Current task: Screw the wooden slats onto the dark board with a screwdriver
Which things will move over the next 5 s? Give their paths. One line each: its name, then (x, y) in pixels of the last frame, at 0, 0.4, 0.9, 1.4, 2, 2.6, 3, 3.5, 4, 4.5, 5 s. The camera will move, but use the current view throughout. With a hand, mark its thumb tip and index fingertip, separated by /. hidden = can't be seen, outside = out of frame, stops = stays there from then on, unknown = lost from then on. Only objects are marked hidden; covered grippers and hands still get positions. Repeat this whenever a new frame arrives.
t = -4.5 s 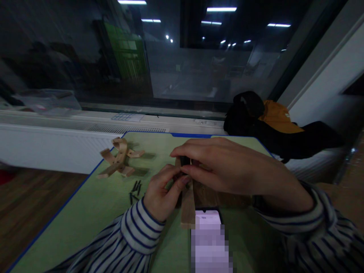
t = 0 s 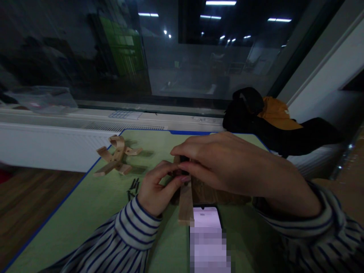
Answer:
small black screwdriver: (184, 160) (185, 160) (185, 160) (188, 167) (186, 161) (182, 165) (184, 163) (180, 161) (183, 159) (180, 163) (181, 165)
left hand: (187, 176)/(186, 171) (184, 175)/(189, 168) (176, 173)/(181, 169) (168, 203)/(182, 191) (185, 211)/(192, 201) (185, 210)/(192, 200) (182, 211)/(191, 199) (178, 203)/(185, 194) (180, 200)/(188, 195) stops
right hand: (185, 168)/(183, 168) (184, 168)/(184, 168) (183, 168)/(182, 168) (189, 173)/(178, 173) (188, 165)/(177, 164) (184, 169)/(162, 159) (184, 170)/(167, 161) (185, 166)/(163, 155) (185, 168)/(167, 161) (183, 169)/(168, 166) (182, 173)/(170, 171)

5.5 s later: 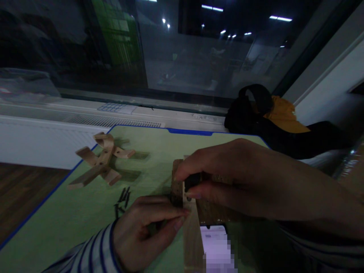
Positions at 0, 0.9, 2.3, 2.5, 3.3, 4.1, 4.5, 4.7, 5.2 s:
small black screwdriver: (193, 180) (192, 180) (199, 192) (198, 189) (196, 190) (197, 189) (196, 189) (197, 186) (196, 193)
left hand: (181, 218)/(194, 216) (180, 213)/(192, 212) (201, 202)/(193, 185) (201, 202)/(194, 186) (199, 200)/(194, 192) (197, 201)/(192, 196) (197, 201)/(195, 190) (195, 201)/(194, 196) (197, 203)/(193, 193)
right hand: (197, 193)/(184, 195) (197, 191)/(178, 185) (209, 194)/(187, 189) (210, 194)/(185, 190) (202, 195)/(186, 189) (202, 197)/(186, 192) (203, 195)/(188, 192) (201, 199)/(184, 192) (207, 196)/(185, 192)

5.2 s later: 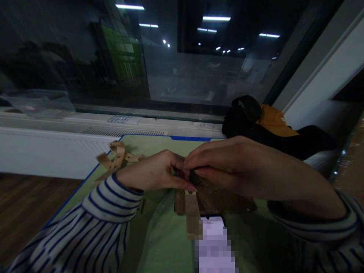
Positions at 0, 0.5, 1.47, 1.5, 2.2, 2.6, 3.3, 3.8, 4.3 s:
right hand: (201, 177)/(186, 176) (199, 178)/(185, 173) (202, 178)/(187, 178) (202, 178)/(188, 179) (200, 179)/(185, 178) (198, 178)/(186, 174) (197, 178)/(188, 174) (197, 179)/(190, 176) (198, 178)/(193, 180)

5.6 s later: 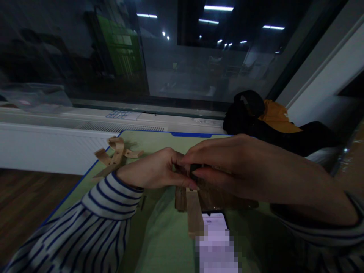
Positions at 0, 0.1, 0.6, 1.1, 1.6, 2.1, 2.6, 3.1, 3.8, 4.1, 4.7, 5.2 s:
left hand: (198, 189)/(198, 183) (197, 189)/(198, 186) (197, 188)/(197, 180) (198, 189)/(195, 182) (186, 213)/(184, 207) (187, 210)/(186, 203) (197, 189)/(197, 180) (191, 188)/(190, 188) unknown
right hand: (196, 178)/(189, 177) (197, 178)/(192, 180) (195, 178)/(188, 176) (195, 173)/(184, 169) (199, 169)/(191, 173) (195, 171)/(191, 177) (193, 175)/(185, 170) (191, 176)/(184, 170) (186, 176)/(181, 173) (194, 184)/(182, 184) (191, 181)/(180, 179) (191, 178)/(184, 174)

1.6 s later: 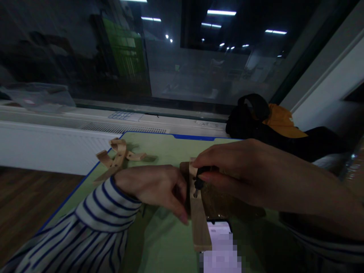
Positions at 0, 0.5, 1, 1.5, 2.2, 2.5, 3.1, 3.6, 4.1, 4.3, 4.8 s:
small black screwdriver: (201, 175) (200, 177) (199, 173) (200, 173) (198, 173) (199, 173) (199, 174) (200, 175) (193, 184) (196, 178) (199, 176)
left hand: (190, 222)/(188, 214) (191, 218)/(190, 211) (202, 197)/(201, 186) (196, 195)/(194, 194) unknown
right hand: (206, 177)/(197, 181) (203, 180)/(198, 185) (200, 183)/(191, 177) (198, 184)/(190, 177) (193, 185)/(187, 180) (203, 195)/(188, 193) (199, 191)/(186, 187) (198, 186)/(190, 181) (203, 186)/(183, 187) (199, 185)/(189, 178) (200, 187)/(191, 180)

